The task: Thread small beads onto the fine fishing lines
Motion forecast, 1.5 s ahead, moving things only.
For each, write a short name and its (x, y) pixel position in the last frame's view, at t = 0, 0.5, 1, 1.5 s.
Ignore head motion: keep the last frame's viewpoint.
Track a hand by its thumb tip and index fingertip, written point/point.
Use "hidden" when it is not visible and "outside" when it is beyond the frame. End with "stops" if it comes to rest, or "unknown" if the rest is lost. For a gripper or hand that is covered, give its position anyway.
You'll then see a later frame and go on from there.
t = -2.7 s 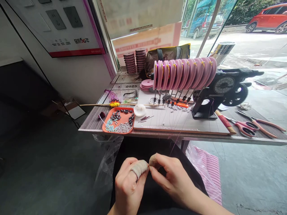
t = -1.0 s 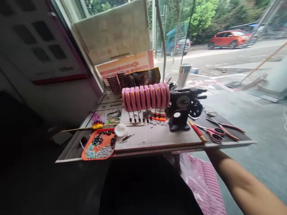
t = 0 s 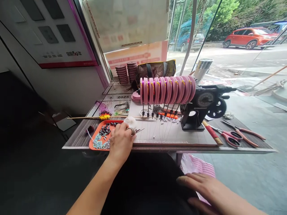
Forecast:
left hand: (133, 134)/(133, 135) (131, 160)/(128, 154) (125, 180)/(122, 177) (127, 187)/(126, 183)

